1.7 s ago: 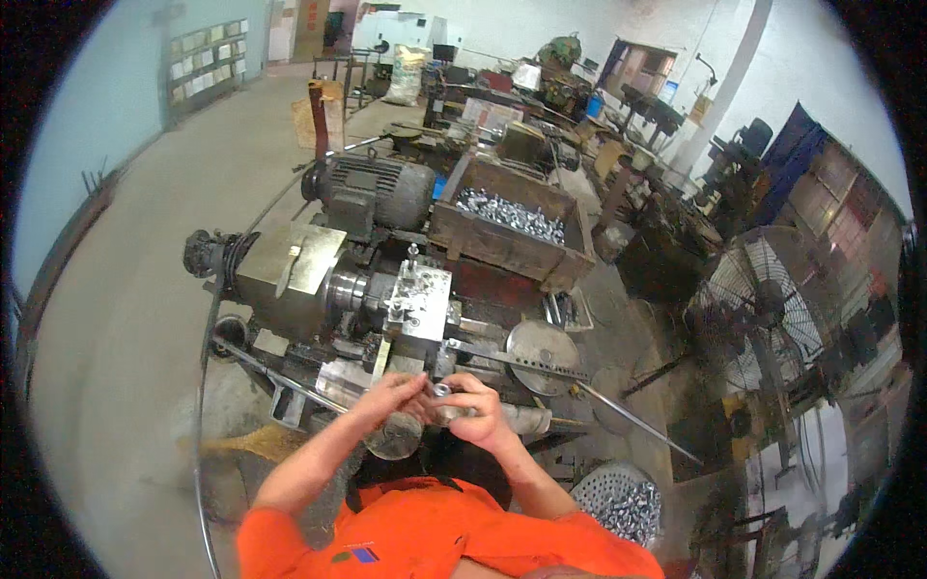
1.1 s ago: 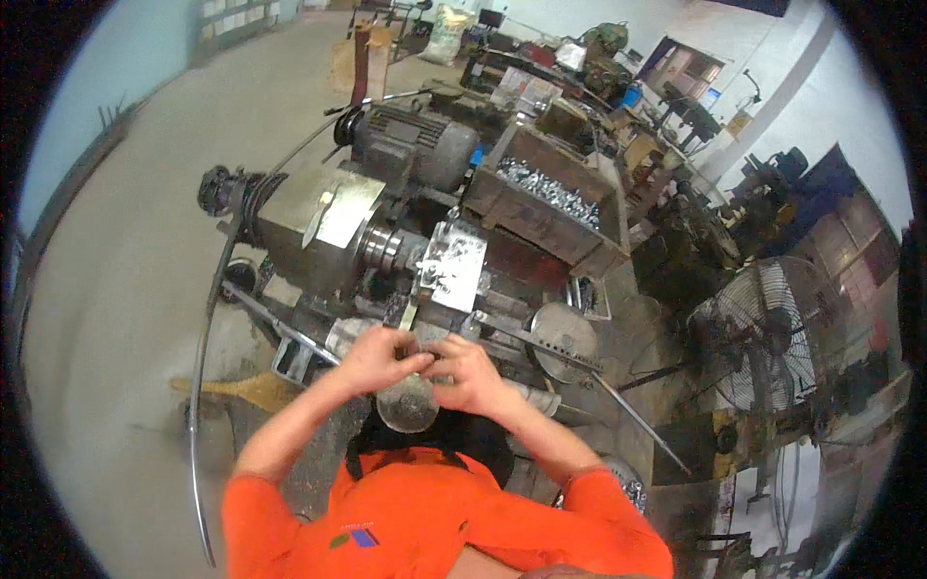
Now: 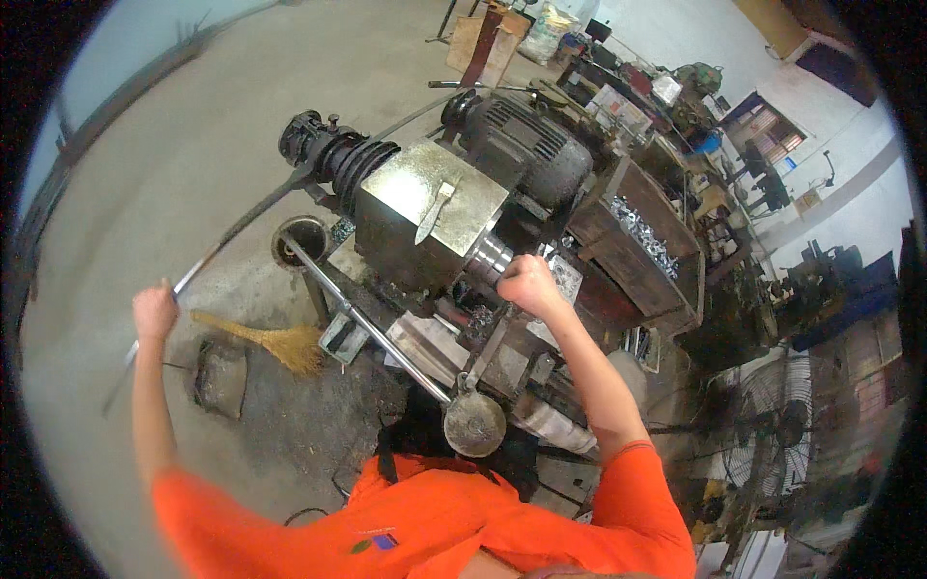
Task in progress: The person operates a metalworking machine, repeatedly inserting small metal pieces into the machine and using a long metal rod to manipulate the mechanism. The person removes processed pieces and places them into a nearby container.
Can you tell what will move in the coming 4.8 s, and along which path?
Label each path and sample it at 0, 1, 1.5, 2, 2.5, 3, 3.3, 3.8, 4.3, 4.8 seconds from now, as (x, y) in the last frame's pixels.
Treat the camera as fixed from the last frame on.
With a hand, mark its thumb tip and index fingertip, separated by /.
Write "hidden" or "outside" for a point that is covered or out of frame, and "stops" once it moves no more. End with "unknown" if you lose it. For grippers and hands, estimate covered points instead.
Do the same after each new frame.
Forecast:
long curved metal clamp lever: (196, 271) (211, 271) (211, 271) (211, 271) (211, 271) (211, 271) (211, 271) (211, 271) (196, 248) (251, 281)
straight steel feed lever on disc: hidden (668, 481) (611, 475) (601, 478) (649, 473) (660, 476) stops
left hand: (172, 301)/(168, 299) (316, 325)/(316, 315) (323, 265)/(317, 278) (320, 268)/(311, 269) (328, 266)/(323, 280) (328, 330)/(311, 328) (328, 345)/(315, 334) (272, 295)/(267, 279) (179, 282)/(164, 283) (236, 335)/(215, 341)
right hand: (506, 285)/(509, 280) (638, 452)/(646, 440) (596, 512)/(603, 510) (573, 513)/(573, 515) (639, 474)/(653, 471) (563, 478)/(575, 463) (578, 464)/(586, 450) (540, 305)/(540, 287) (495, 283)/(496, 278) (490, 287)/(493, 279)

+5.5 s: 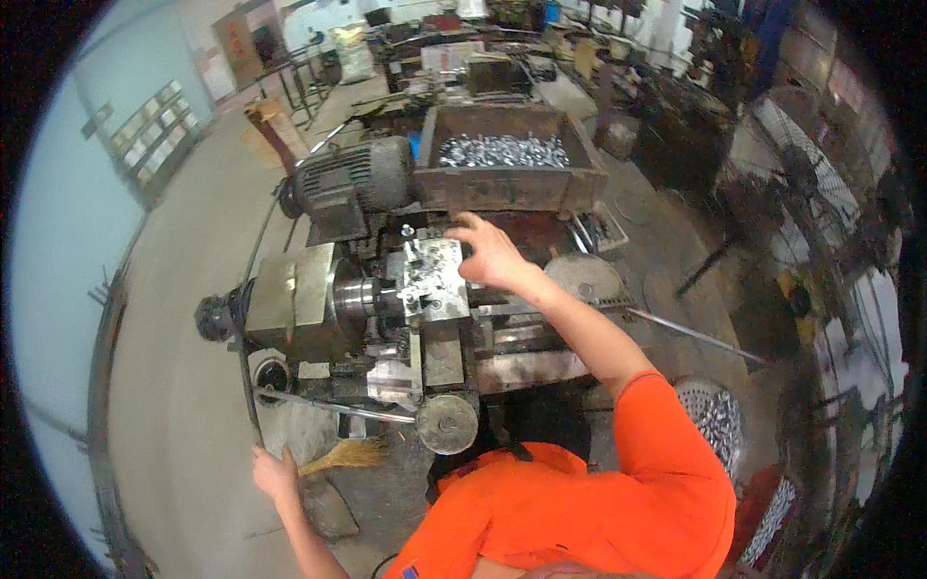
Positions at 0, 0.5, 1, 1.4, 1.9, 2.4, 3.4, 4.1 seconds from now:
long curved metal clamp lever: (248, 394) (247, 414) (248, 441) (249, 471) (249, 471) (249, 471) (211, 451) (231, 451)
small shiny metal piece: hidden hidden hidden (571, 359) (451, 369) (398, 286) hidden (388, 294)
left hand: (280, 449)/(261, 451) (352, 382)/(337, 379) (350, 384)/(344, 385) (411, 361)/(414, 360) (438, 373)/(435, 389) (275, 429)/(264, 424) (215, 479)/(212, 479) (334, 430)/(325, 423)
right hand: (467, 264)/(451, 234) (653, 390)/(658, 380) (671, 413)/(673, 413) (587, 383)/(570, 370) (466, 408)/(444, 388) (407, 309)/(405, 299) (389, 295)/(394, 288) (646, 319)/(646, 302)

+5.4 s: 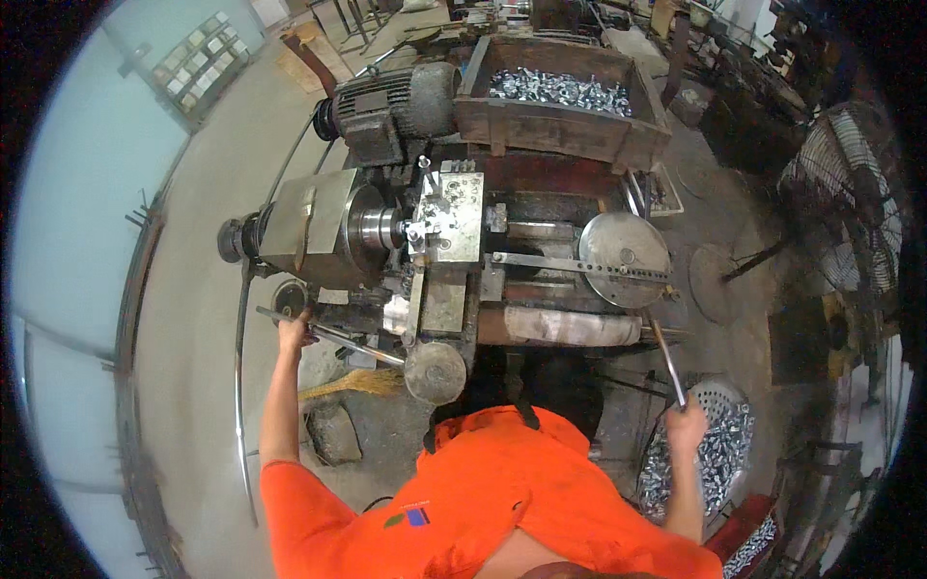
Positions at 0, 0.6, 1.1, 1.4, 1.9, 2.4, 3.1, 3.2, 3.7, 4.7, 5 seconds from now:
long curved metal clamp lever: (239, 362) (239, 362) (239, 362) (239, 362) (246, 365) (262, 335) (258, 357) stops
straight steel feed lever on disc: (671, 371) (733, 345) stops
small shiny metal piece: hidden hidden hidden hidden hidden hidden hidden hidden hidden (717, 350) (513, 231)
left hand: (309, 309)/(306, 315) (343, 342)/(334, 340) (374, 353)/(359, 350) (365, 360)/(355, 357) (253, 389)/(241, 389) (277, 387)/(268, 395) (344, 312)/(339, 301) (367, 309)/(363, 304) (367, 305)/(359, 303) (374, 305)/(370, 305) (314, 315)/(312, 308)
right hand: (669, 414)/(679, 408) (653, 376)/(675, 347) (622, 365)/(626, 348) (563, 276)/(555, 252) (410, 239)/(415, 231) (403, 245)/(411, 232) (515, 180)/(504, 141) (551, 237)/(547, 200) (718, 423)/(722, 426) (708, 368)/(705, 361) (509, 280)/(485, 257)

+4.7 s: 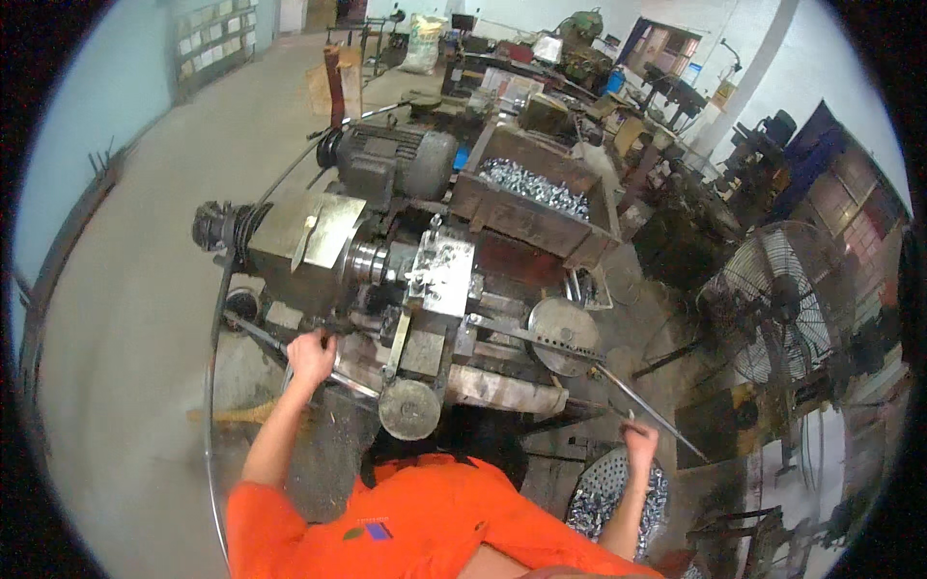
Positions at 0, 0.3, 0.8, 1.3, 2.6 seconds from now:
long curved metal clamp lever: (210, 376) (210, 376) (210, 370) (164, 349) (178, 362)
small shiny metal piece: (630, 418) (473, 300) (397, 270) (419, 260) (384, 274)
left hand: (334, 338)/(327, 338) (280, 332)/(277, 325) (220, 428)/(210, 433) (144, 390)/(142, 390) (244, 324)/(250, 336)
right hand: (625, 429)/(622, 423) (485, 336)/(469, 313) (400, 284)/(396, 280) (398, 271)/(408, 269) (639, 432)/(646, 432)

